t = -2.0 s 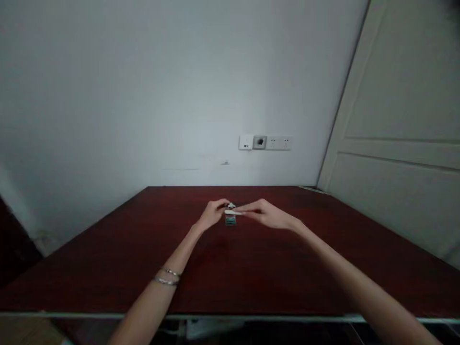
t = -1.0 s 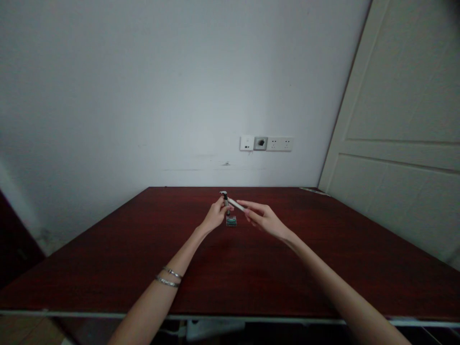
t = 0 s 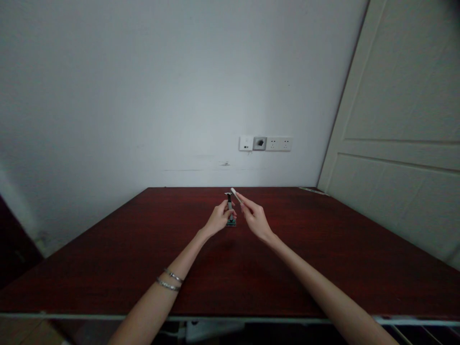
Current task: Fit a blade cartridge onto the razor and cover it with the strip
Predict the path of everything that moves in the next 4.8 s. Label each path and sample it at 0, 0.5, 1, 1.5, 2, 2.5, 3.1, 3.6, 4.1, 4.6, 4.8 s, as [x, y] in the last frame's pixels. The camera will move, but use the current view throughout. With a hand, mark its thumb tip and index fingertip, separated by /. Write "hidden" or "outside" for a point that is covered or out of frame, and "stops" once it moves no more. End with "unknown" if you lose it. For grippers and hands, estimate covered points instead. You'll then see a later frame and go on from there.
white toothbrush: [240, 202] [240, 200] [244, 199] [233, 205] [239, 201] [235, 208] [247, 192] [244, 194] [248, 192] [253, 194] [255, 196]
right hand: [242, 206]/[236, 193] [244, 205]/[236, 193] [247, 203]/[239, 190] [237, 207]/[230, 195] [240, 207]/[235, 194] [240, 211]/[233, 198] [248, 194]/[242, 189] [245, 196]/[240, 191] [250, 193]/[244, 188] [255, 197]/[249, 190] [255, 199]/[251, 191]

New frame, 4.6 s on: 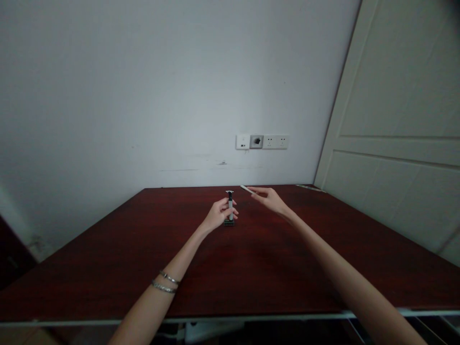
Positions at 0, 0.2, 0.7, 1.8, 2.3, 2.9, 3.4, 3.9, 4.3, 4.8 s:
white toothbrush: [252, 193] [254, 195] [254, 204] [252, 223] [252, 228] stops
right hand: [253, 196]/[247, 189] [253, 197]/[249, 189] [249, 201]/[248, 200] [246, 216]/[248, 218] [247, 220]/[248, 222] [242, 214]/[242, 216] [229, 217]/[228, 218] stops

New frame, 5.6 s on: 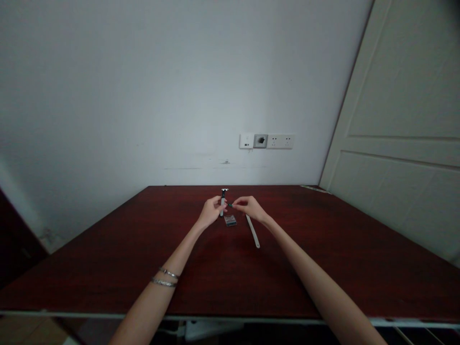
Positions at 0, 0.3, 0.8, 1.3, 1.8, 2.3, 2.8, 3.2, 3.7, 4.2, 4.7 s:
silver and black razor handle: [223, 203] [224, 203] [222, 200] [221, 200] [225, 204] [231, 207] [232, 209] stops
green and black blade cartridge: [231, 206] [230, 206] [230, 204] [230, 202] [237, 195] [237, 193] [234, 194] [234, 195] stops
left hand: [227, 205]/[227, 202] [229, 207]/[228, 203] [227, 203]/[225, 201] [226, 202]/[224, 199] [233, 210]/[228, 204] [239, 215]/[235, 207] [240, 215]/[233, 213] [240, 216]/[234, 213] [239, 215]/[232, 213] [240, 216]/[232, 215] [239, 215]/[233, 220]
right hand: [234, 206]/[233, 207] [232, 206]/[231, 208] [236, 207]/[233, 204] [236, 205]/[232, 204] [241, 195]/[239, 196] [240, 193]/[238, 194] [239, 193]/[237, 194] [238, 193]/[235, 195] [237, 193]/[235, 195] [237, 195]/[234, 197] [237, 197]/[234, 201]

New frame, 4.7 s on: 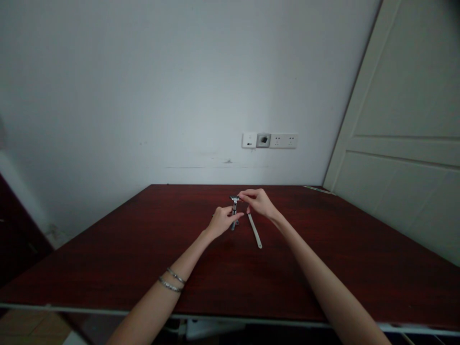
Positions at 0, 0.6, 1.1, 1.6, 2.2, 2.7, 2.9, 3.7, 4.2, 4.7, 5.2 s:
silver and black razor handle: [234, 211] [234, 210] [233, 211] [224, 205] [234, 204] [260, 218] [260, 221] [260, 221] [261, 225] stops
green and black blade cartridge: [235, 197] [234, 198] [234, 197] [222, 190] [231, 186] [256, 203] [257, 209] [255, 210] [255, 210] hidden hidden
left hand: [242, 214]/[236, 219] [240, 211]/[238, 219] [240, 211]/[237, 219] [231, 199]/[232, 206] [238, 198]/[241, 203] [231, 218]/[230, 209] [231, 225]/[230, 210] [230, 225]/[232, 213] [214, 209]/[215, 210] [212, 216]/[216, 214] [212, 215]/[213, 215]
right hand: [240, 197]/[237, 200] [240, 197]/[237, 201] [239, 198]/[236, 200] [239, 208]/[241, 213] [234, 214]/[238, 221] [260, 223]/[268, 230] [261, 227]/[267, 233] [259, 226]/[267, 232] [258, 216]/[264, 225] [243, 220]/[245, 224] [241, 219]/[241, 222]

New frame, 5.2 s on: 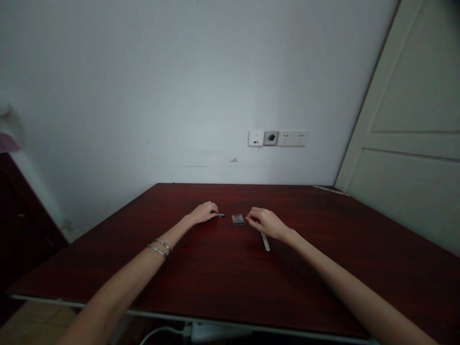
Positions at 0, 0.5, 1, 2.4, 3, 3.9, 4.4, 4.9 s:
green and black blade cartridge: [221, 216] [233, 205] [236, 209] [235, 213] [233, 215] [235, 206] [239, 203] [240, 217]
left hand: [218, 215]/[219, 215] [229, 207]/[231, 207] [234, 210]/[235, 211] [233, 216]/[235, 215] [233, 216]/[234, 216] [236, 205]/[235, 206] [236, 213]/[233, 208] [237, 227]/[237, 212]
right hand: [248, 219]/[248, 222] [241, 203]/[237, 203] [241, 208]/[238, 208] [239, 214]/[235, 215] [240, 211]/[235, 210] [236, 211]/[237, 209] [243, 207]/[241, 207] [245, 218]/[242, 218]

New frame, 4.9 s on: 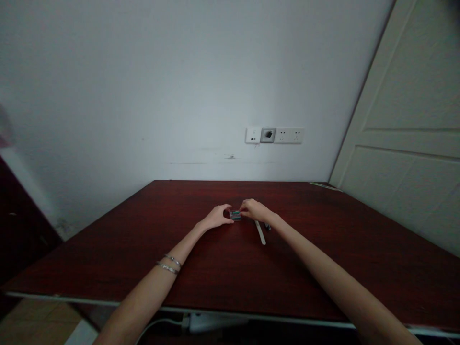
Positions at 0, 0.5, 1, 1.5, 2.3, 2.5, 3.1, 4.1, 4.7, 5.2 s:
clear cartridge case: [236, 217] [235, 217] [235, 217] [236, 217] [235, 216] [235, 216] [235, 217] [235, 214] [290, 204] [296, 210]
left hand: [233, 223]/[234, 208] [232, 221]/[234, 209] [232, 221]/[234, 209] [232, 221]/[234, 209] [231, 222]/[233, 210] [231, 222]/[233, 210] [231, 222]/[233, 210] [231, 220]/[232, 206] [243, 209]/[242, 210] [247, 208]/[247, 210]
right hand: [241, 214]/[239, 214] [241, 214]/[239, 214] [239, 215]/[239, 215] [239, 210]/[237, 212] [237, 211]/[235, 212] [236, 213]/[234, 214] [237, 214]/[234, 216] [239, 219]/[234, 207] [297, 209]/[288, 195] [305, 216]/[294, 203]

